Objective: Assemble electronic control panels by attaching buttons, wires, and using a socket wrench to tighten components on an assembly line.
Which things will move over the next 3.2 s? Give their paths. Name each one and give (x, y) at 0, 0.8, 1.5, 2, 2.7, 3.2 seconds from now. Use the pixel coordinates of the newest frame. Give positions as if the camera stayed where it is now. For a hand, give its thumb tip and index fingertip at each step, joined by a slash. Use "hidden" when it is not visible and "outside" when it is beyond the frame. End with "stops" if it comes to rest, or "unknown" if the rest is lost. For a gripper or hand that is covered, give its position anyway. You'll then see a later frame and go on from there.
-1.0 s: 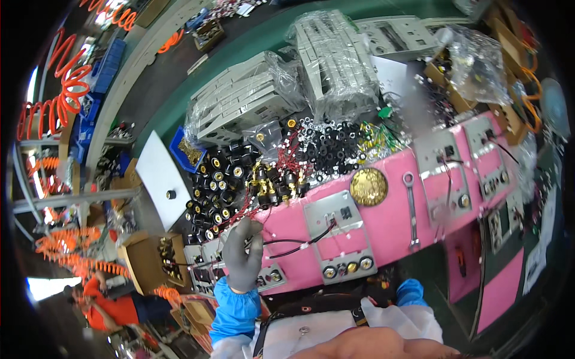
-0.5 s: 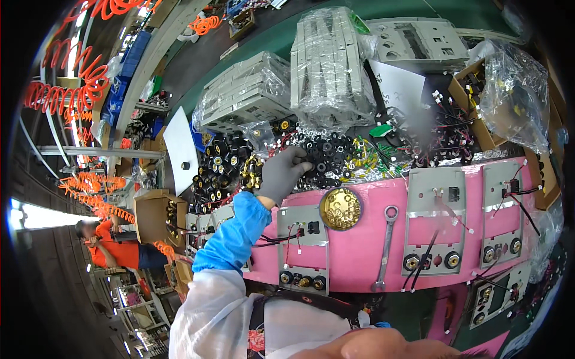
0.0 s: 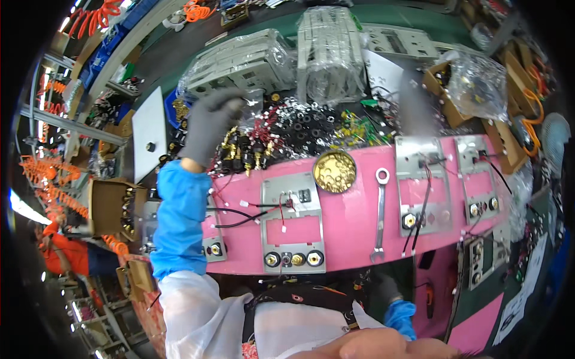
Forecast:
bundle of purple and black wires with white connectors: hidden (542, 172) (542, 172) (542, 172) (541, 213) (527, 273)
left hand: (238, 104)/(244, 95) (284, 302)/(289, 285) (349, 293)/(350, 289) (377, 247)/(375, 242) (381, 257)/(381, 253) (393, 229)/(401, 225)
right hand: (372, 283)/(373, 276) (366, 319)/(369, 308) (414, 311)/(420, 295) (543, 175)/(548, 171) (551, 154)/(556, 155) (550, 253)/(559, 244)

